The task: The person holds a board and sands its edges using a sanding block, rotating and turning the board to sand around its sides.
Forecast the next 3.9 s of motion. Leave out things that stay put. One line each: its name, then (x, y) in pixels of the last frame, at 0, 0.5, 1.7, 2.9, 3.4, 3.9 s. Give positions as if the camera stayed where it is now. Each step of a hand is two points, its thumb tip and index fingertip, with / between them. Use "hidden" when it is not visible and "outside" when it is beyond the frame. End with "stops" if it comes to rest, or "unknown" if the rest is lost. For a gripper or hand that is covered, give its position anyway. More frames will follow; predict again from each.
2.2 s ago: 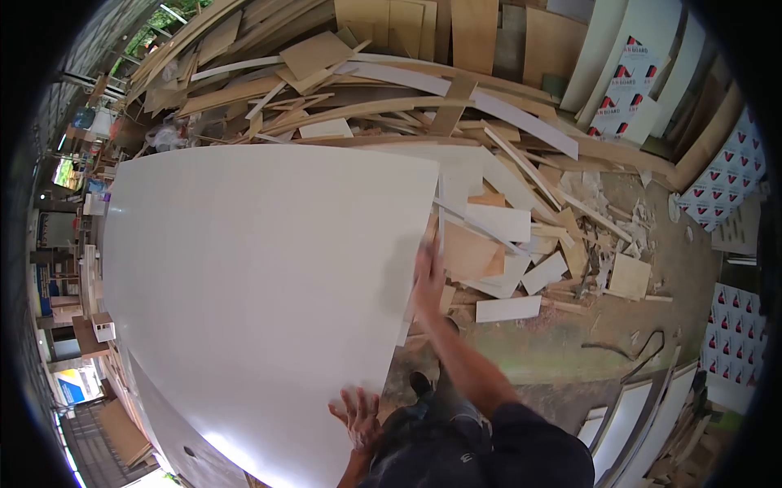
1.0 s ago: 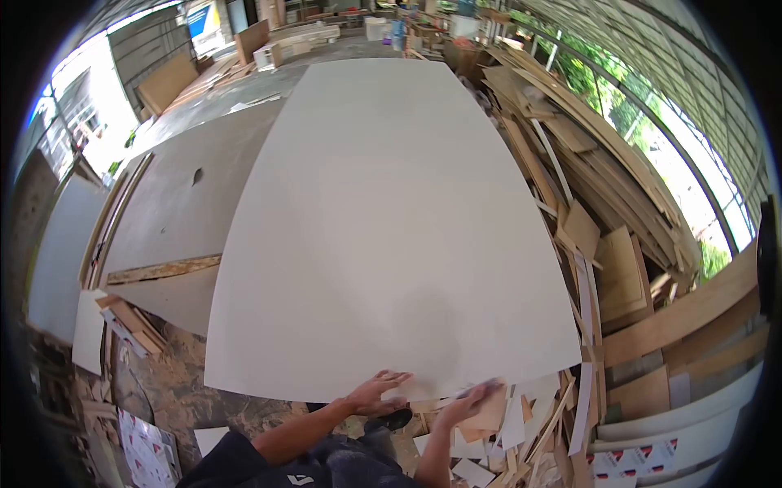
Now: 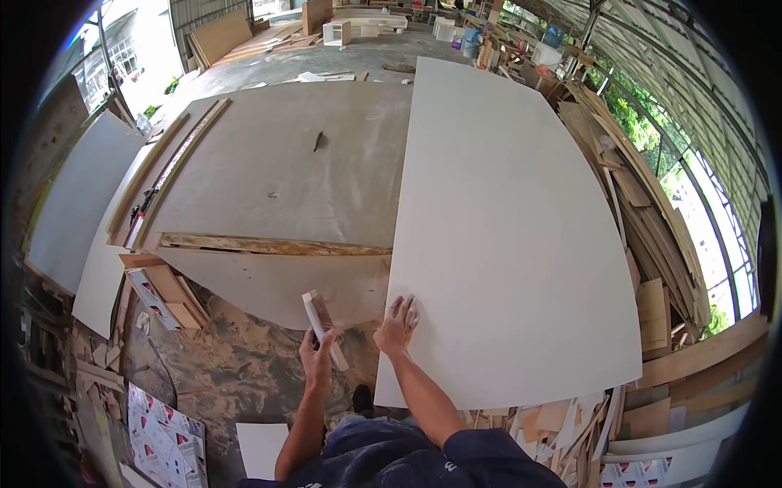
large white board: (501, 226) (526, 223) (501, 164) (482, 148) (464, 143) (466, 179)
wooden sanding block: (323, 327) (345, 303) (401, 165) (378, 119) (352, 141) (324, 257)
left hand: (330, 332)/(328, 327) (353, 307)/(350, 303) (404, 160)/(403, 172) (382, 112)/(378, 123) (355, 133)/(350, 145) (322, 251)/(321, 261)
right hand: (382, 324)/(402, 298) (476, 389)/(487, 369) (435, 211)/(445, 193) (441, 218)/(443, 197) (462, 251)/(467, 243) (516, 310)/(528, 306)

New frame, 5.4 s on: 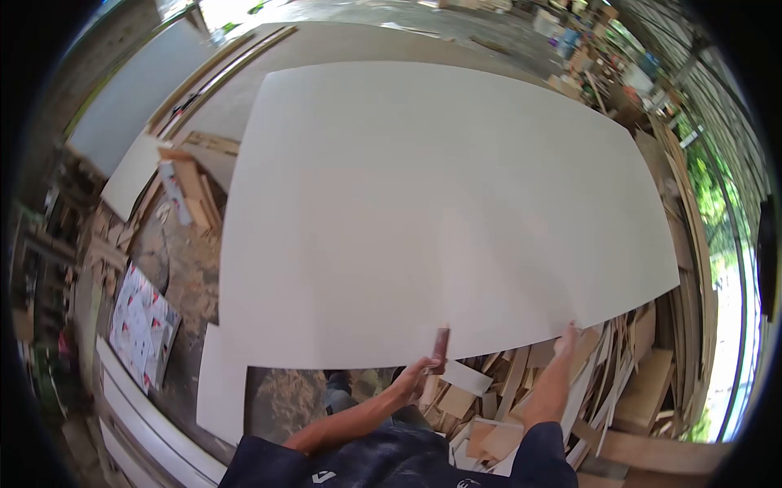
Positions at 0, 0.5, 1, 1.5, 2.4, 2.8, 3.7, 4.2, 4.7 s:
large white board: (434, 207) (432, 209) (444, 202) (450, 222) (486, 244) (480, 253) (546, 272) (535, 254) (550, 263)
wooden sanding block: (436, 360) (257, 337) (319, 367) (335, 325) (364, 353) (382, 393) (470, 389) (479, 377) (532, 401)
left hand: (433, 363)/(443, 363) (261, 336)/(244, 337) (327, 372)/(318, 366) (339, 334)/(335, 327) (370, 362)/(365, 350) (389, 405)/(385, 391) (473, 399)/(466, 392) (428, 353)/(471, 334) (426, 326)/(458, 334)
right hand: (571, 321)/(570, 320) (452, 348)/(468, 341) (527, 318)/(531, 316) (443, 403)/(462, 406) (491, 454)/(505, 451) (519, 465)/(535, 457) (497, 386)/(479, 364) (478, 370)/(494, 384) (543, 406)/(554, 417)

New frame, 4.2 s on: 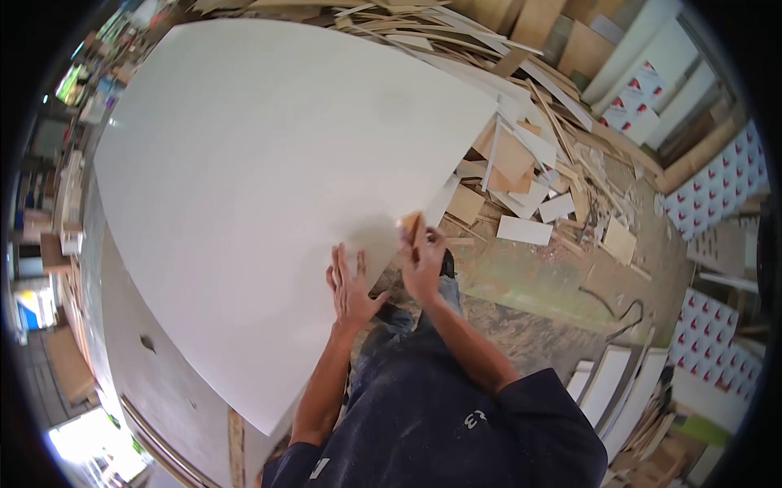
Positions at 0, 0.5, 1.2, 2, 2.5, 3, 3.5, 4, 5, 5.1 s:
large white board: (263, 183) (281, 148) (293, 139) (288, 141) (244, 200) (236, 246) (226, 291) (213, 314) (202, 342) (202, 343)
wooden sanding block: (413, 239) (455, 156) (487, 139) (444, 195) (373, 275) (336, 340) (317, 366) (301, 387) (273, 439) (287, 422)
left hand: (387, 294)/(362, 250) (359, 292)/(366, 257) (367, 298)/(369, 265) (376, 286)/(366, 260) (274, 370)/(264, 352) (290, 382)/(289, 364) (274, 391)/(277, 379) (262, 400)/(263, 389) (261, 400)/(267, 397) (261, 401)/(268, 398)
right hand: (404, 242)/(423, 217) (463, 139)/(480, 125) (487, 119)/(502, 113) (420, 209)/(441, 192) (352, 304)/(353, 283) (326, 336)/(333, 321) (312, 362)/(317, 352) (296, 383)/(302, 376) (276, 432)/(287, 425) (289, 418)/(301, 408)

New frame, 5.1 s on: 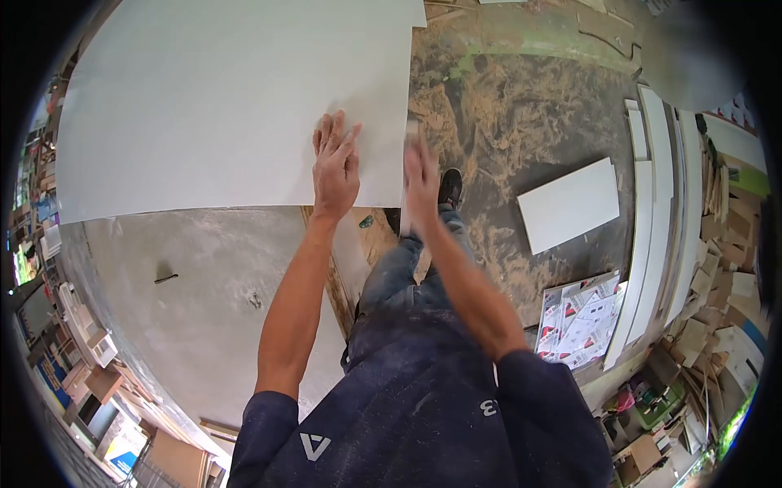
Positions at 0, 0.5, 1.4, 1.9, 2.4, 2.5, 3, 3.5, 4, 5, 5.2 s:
large white board: (220, 83) (206, 91) outside outside outside outside outside (227, 63) (227, 63) (190, 65) (192, 40)
wooden sanding block: (411, 173) (428, 95) outside outside outside outside outside outside (432, 79) (395, 172) (430, 121)
left hand: (351, 149)/(361, 124) (354, 155)/(361, 123) (400, 10)/outside outside outside (416, 7)/outside (414, 11)/outside outside (432, 59)/(403, 106) (382, 172)/(370, 171) (417, 115)/(388, 141)
right hand: (410, 151)/(418, 128) (420, 82)/(418, 74) outside outside outside outside outside outside (414, 58)/(424, 78) (396, 106)/(390, 107) (421, 64)/(409, 67)

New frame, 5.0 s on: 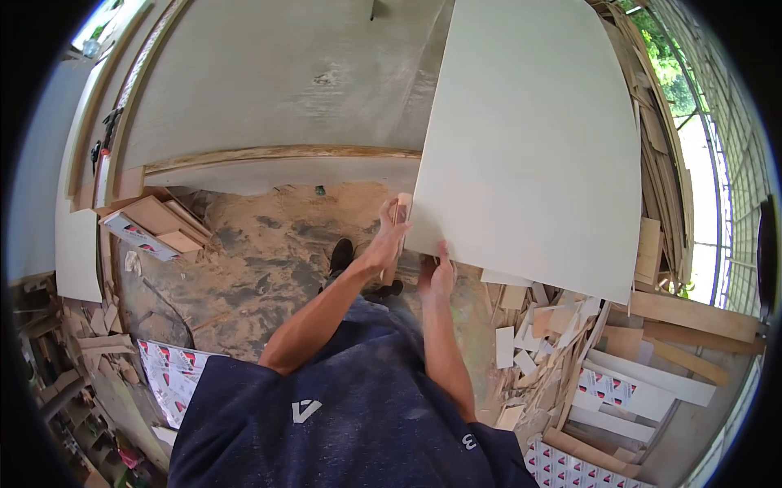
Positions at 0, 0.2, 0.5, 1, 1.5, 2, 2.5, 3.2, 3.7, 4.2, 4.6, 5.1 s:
large white board: (532, 128) (548, 136) (557, 164) (564, 194) (558, 216) (563, 208) (569, 180) (571, 142) (558, 111) (551, 118) (551, 111) (562, 99)
wooden sanding block: (398, 229) (430, 262) (472, 195) (488, 269) (485, 317) (486, 287) (502, 281) (501, 169) (503, 84) (507, 80) (492, 54) (494, 63)
left hand: (404, 221)/(401, 211) (439, 254)/(418, 230) (481, 186)/(460, 162) (496, 263)/(479, 233) (490, 326)/(477, 294) (496, 289)/(477, 255) (505, 287)/(496, 249) (510, 173)/(493, 139) (510, 86)/(490, 56) (512, 87)/(494, 53) (505, 54)/(481, 29) (504, 64)/(483, 34)
right hand: (444, 242)/(442, 237) (471, 265)/(469, 257) (491, 300)/(491, 292) (503, 342)/(497, 335) (496, 335)/(490, 328) (504, 341)/(497, 333) (513, 399)/(506, 390) (513, 255)/(501, 242) (539, 274)/(528, 267) (541, 301)/(531, 300) (539, 267)/(529, 264) (529, 189)/(522, 179)

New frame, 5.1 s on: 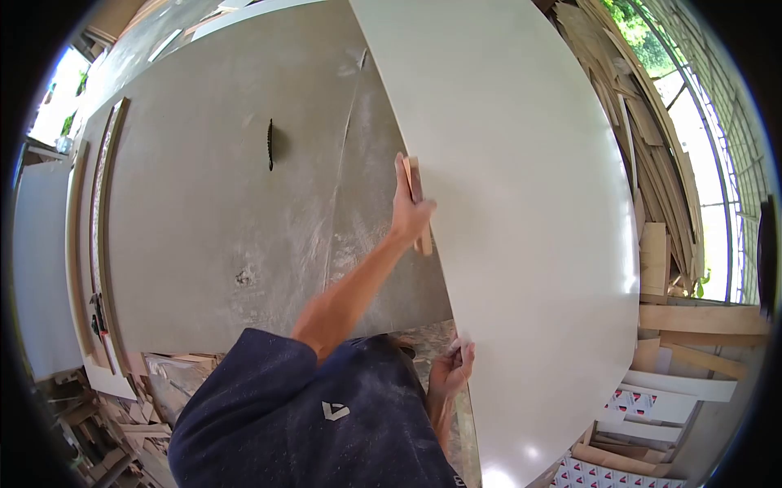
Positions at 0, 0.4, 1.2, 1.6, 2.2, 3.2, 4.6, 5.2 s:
large white board: (519, 207) (501, 221) (504, 240) (504, 238) (505, 241) (513, 239) (518, 234) (511, 204)
wooden sanding block: (418, 201) (380, 193) (395, 227) (398, 218) (418, 287) (426, 298) (427, 259) (425, 292)
left hand: (430, 199)/(399, 153) (402, 184)/(362, 159) (415, 233)/(373, 201) (418, 223)/(375, 195) (432, 269)/(388, 235) (439, 282)/(401, 243) (444, 248)/(402, 214) (439, 286)/(411, 255)
right hand: (473, 350)/(466, 339) (464, 397)/(460, 387) (462, 397)/(458, 388) (466, 400)/(463, 389) (465, 399)/(461, 391) (466, 394)/(462, 385) (475, 400)/(472, 391) (502, 427)/(498, 420)

